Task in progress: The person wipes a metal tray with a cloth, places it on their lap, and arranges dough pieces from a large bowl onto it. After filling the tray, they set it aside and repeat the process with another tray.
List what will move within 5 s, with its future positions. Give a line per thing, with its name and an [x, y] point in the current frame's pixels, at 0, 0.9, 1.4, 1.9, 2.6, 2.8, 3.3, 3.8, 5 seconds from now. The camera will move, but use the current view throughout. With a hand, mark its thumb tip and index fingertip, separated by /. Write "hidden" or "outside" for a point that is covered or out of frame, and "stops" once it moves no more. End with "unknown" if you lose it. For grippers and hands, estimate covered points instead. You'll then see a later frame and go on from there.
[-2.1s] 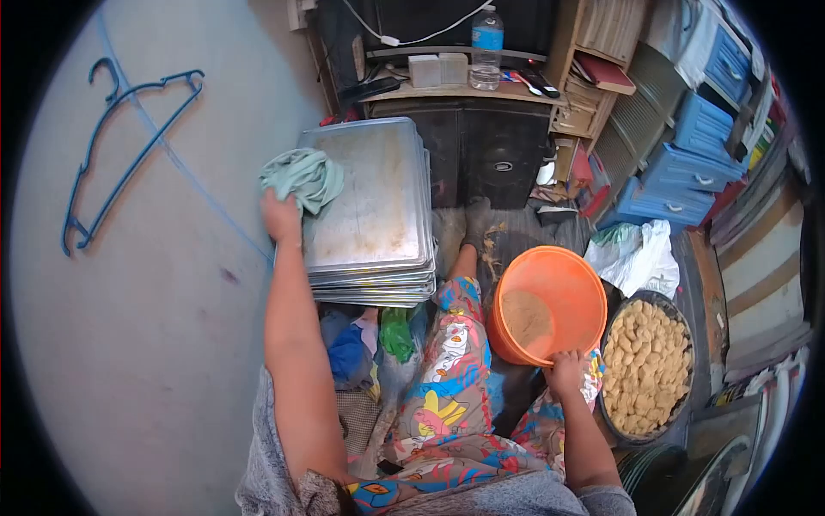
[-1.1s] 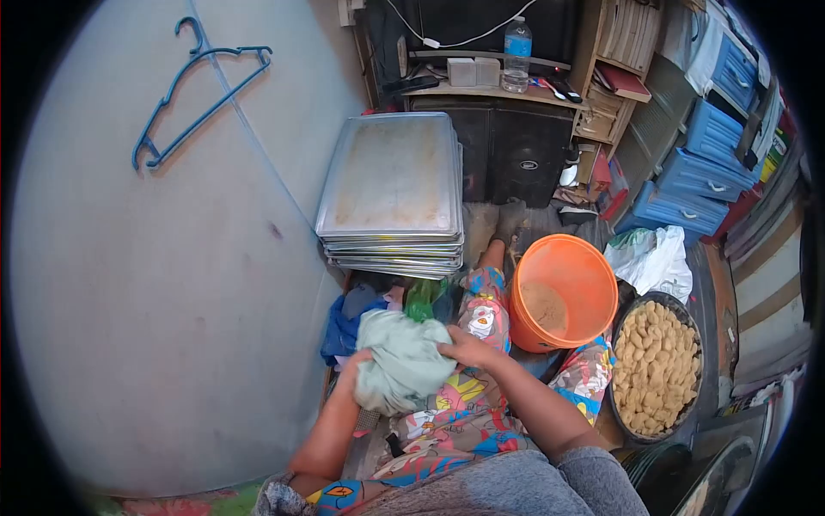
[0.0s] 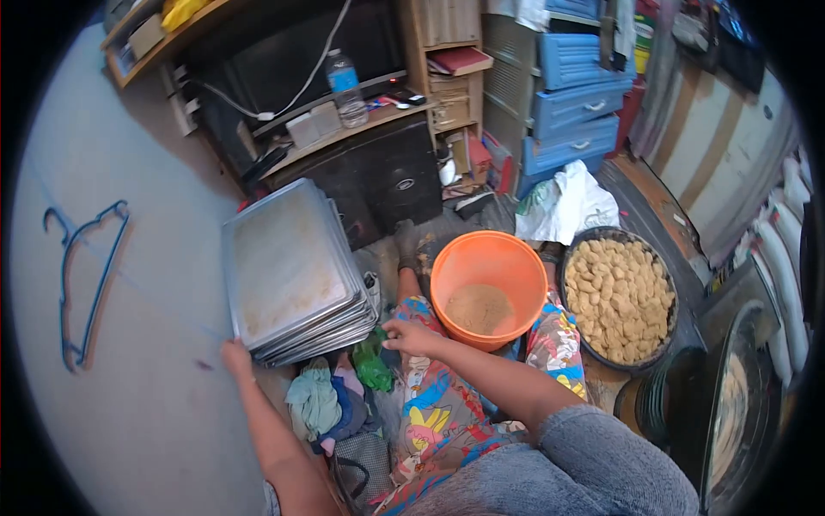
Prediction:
metal baking tray: [287, 262] [343, 289] [494, 289] [492, 291] [491, 288] [491, 289] [498, 318] [498, 305] [496, 306]
left hand: [237, 337]/[233, 343] [303, 392]/[302, 387] [445, 370]/[440, 370] [443, 368]/[435, 368] [436, 326]/[425, 318] [447, 307]/[440, 300] [449, 345]/[439, 333] [452, 332]/[448, 322] unknown
right hand: [384, 347]/[385, 325] [427, 306]/[422, 301] [557, 335]/[560, 330] [556, 336]/[555, 331] [552, 322]/[561, 307] [544, 302]/[545, 290] [552, 330]/[554, 315] [550, 315]/[555, 296] [497, 289]/[513, 266]

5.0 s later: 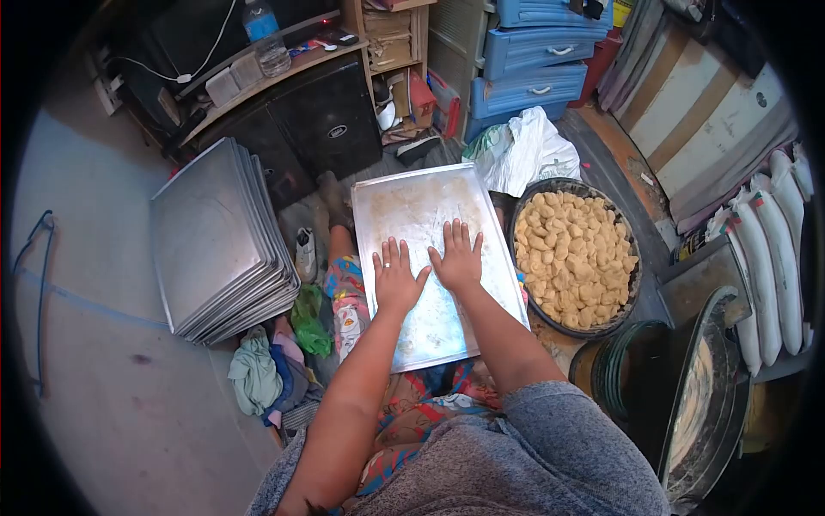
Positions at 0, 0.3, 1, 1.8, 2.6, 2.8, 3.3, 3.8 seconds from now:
clump of dough pieces: hidden hidden hidden hidden [556, 270] [564, 270] [476, 247] [437, 275]
right hand: [431, 249]/[450, 223] [433, 250]/[451, 220] [475, 255]/[496, 221] [548, 276]/[555, 253] [554, 283]/[560, 258] [560, 277]/[570, 260] [477, 277]/[480, 243] [438, 256]/[428, 232]

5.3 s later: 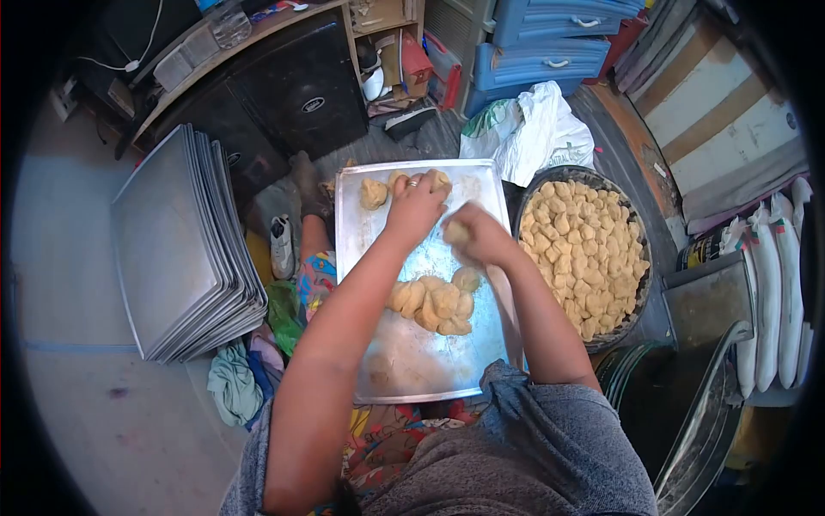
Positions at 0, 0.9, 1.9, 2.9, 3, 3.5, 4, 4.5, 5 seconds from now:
dough piece: [456, 232] [465, 185] stops
dough piece: hidden hidden [369, 240] [369, 233] [370, 232] [375, 230] [373, 222] stops
dough piece: hidden hidden [409, 236] [400, 228] [400, 228] [404, 229] [403, 222] stops
dough piece: hidden hidden [426, 235] [441, 214] stops
dough piece: hidden hidden [436, 311] [436, 311] [436, 311] [436, 311] [462, 249] [472, 218] [472, 220]
left hand: [441, 207]/[447, 189] [397, 195]/[393, 173] [386, 248]/[366, 223] [384, 236]/[375, 211] [386, 243]/[380, 217] [371, 246]/[371, 218] [422, 247]/[421, 223] [410, 240]/[412, 217] [405, 331]/[405, 298]
right hand: [455, 247]/[445, 219] [439, 199]/[434, 168] [408, 250]/[414, 215] [428, 221]/[440, 203] [434, 222]/[448, 207] [413, 253]/[405, 232] [468, 246]/[471, 227] [460, 232]/[462, 202] [434, 351]/[418, 317]

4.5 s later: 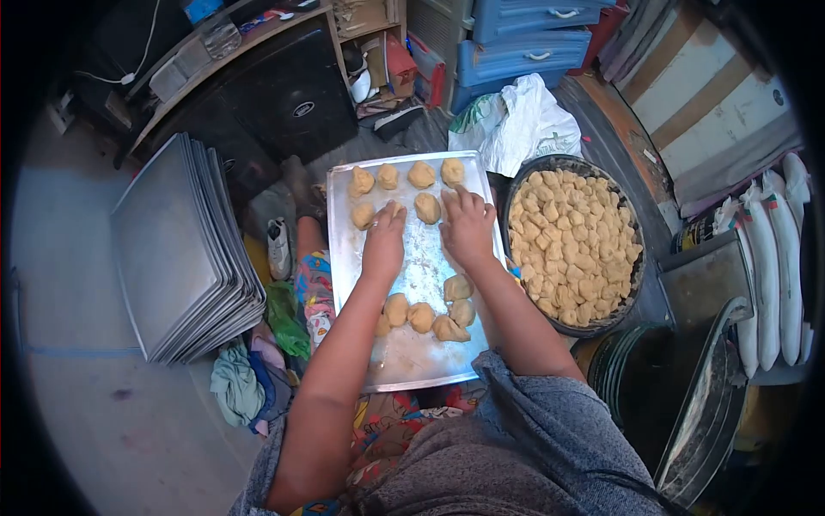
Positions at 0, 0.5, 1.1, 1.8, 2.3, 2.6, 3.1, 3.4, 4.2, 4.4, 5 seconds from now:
dough piece: [396, 310] [396, 315] [363, 257] stops
dough piece: [420, 317] [419, 320] [399, 251] stops
dough piece: [458, 288] [458, 288] [451, 294] [438, 249] [433, 258] stops
dough piece: [462, 311] hidden hidden [466, 323] [465, 245] stops
dough piece: [382, 325] [382, 325] [382, 325] [382, 325] [382, 325] [373, 311] [366, 300] stops
dough piece: [449, 329] [449, 329] [449, 329] [449, 329] [461, 312] [459, 314] [430, 312] [396, 292] stops
left hand: [400, 231]/[401, 209] [397, 318]/[396, 287] [385, 266]/[375, 244] [446, 271]/[450, 255] [457, 305]/[455, 297] [414, 311]/[403, 292] [381, 307]/[361, 287] [378, 311]/[363, 288] [411, 340]/[401, 310] [430, 359]/[425, 336] [434, 306]/[437, 282]
right hand: [447, 220]/[446, 192] [426, 337]/[409, 304] [442, 294]/[448, 266] [470, 339]/[458, 314] [466, 250]/[470, 236] [458, 254]/[468, 236] [429, 326]/[426, 304] [388, 315]/[393, 291] [452, 364]/[452, 344] [463, 370]/[463, 350] [483, 301]/[482, 272]

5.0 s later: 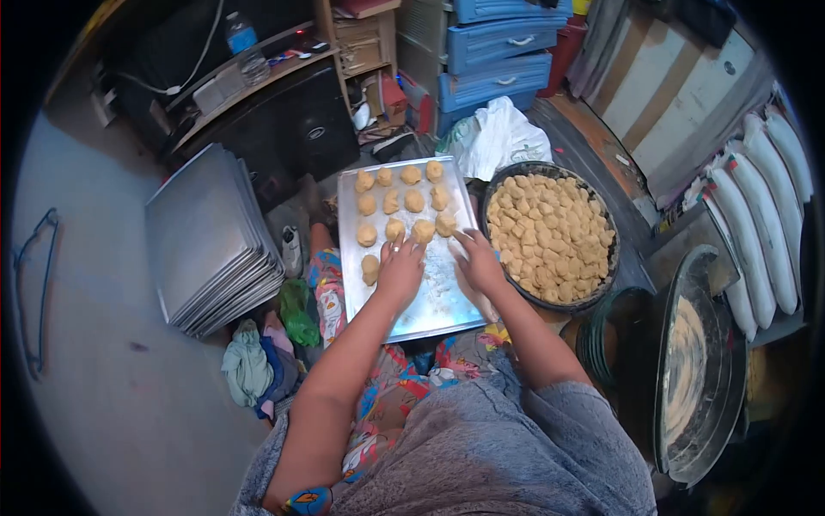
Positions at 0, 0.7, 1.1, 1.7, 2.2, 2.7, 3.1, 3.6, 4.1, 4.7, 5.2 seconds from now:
dough piece: hidden hidden hidden hidden hidden [440, 287] [420, 261] stops
dough piece: hidden hidden hidden hidden hidden hidden [386, 302] [396, 290] [449, 255] stops
dough piece: hidden hidden hidden hidden hidden [433, 307] [384, 320] [395, 309] [395, 308] [395, 311] [390, 313]
dough piece: hidden hidden hidden hidden hidden hidden [390, 312] [399, 300] [404, 300] [399, 299] [395, 303]
left hand: [422, 266]/[423, 246] [512, 271]/[513, 255] [519, 274]/[517, 262] [520, 279]/[518, 267] [500, 282]/[500, 269] [432, 288]/[443, 284] [379, 302]/[388, 298] [392, 289]/[398, 286] [413, 303]/[406, 288] [398, 275]/[396, 271] [372, 282]/[368, 265]
right hand: [460, 258]/[457, 234] [510, 246]/[535, 228] [533, 247]/[549, 234] [529, 269]/[546, 255] [555, 271]/[569, 267] [441, 301]/[443, 284] [425, 277]/[422, 256] [415, 286]/[408, 257] [448, 275]/[445, 257] [446, 268]/[444, 255] [398, 324]/[392, 303]

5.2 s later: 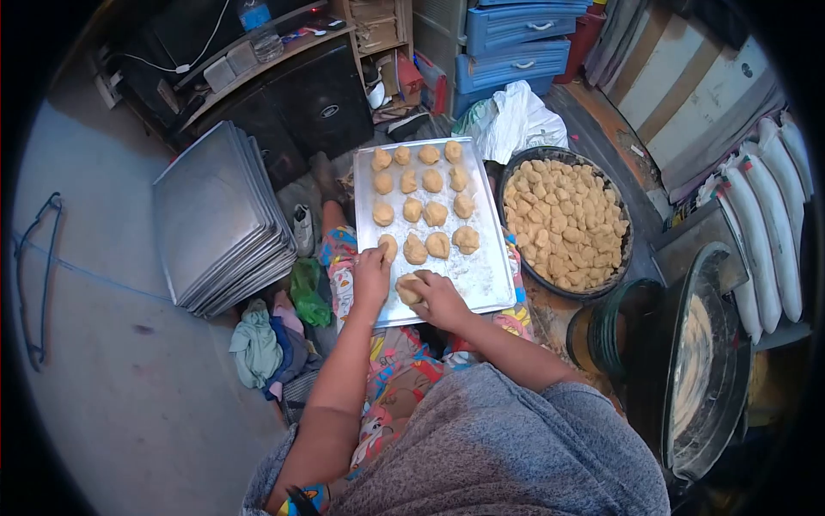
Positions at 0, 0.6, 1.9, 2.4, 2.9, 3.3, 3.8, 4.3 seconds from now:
dough piece: [406, 294] [390, 287] stops
dough piece: [411, 284] [431, 275] [425, 288] stops
small handful of dough pieces: hidden hidden hidden hidden hidden [539, 244] [558, 260] [532, 248]
left hand: [388, 262]/[385, 244] [398, 296]/[391, 279] [396, 259]/[385, 243] [408, 291]/[403, 285] [529, 264]/[529, 252] [532, 277]/[530, 263] [539, 278]/[535, 265] [500, 256]/[498, 251]
right hand: [415, 305]/[409, 283] [427, 284]/[437, 265] [425, 258]/[416, 245] [431, 293]/[426, 284] [535, 258]/[561, 243] [523, 254]/[542, 239] [548, 262]/[566, 253] [527, 255]/[536, 246]

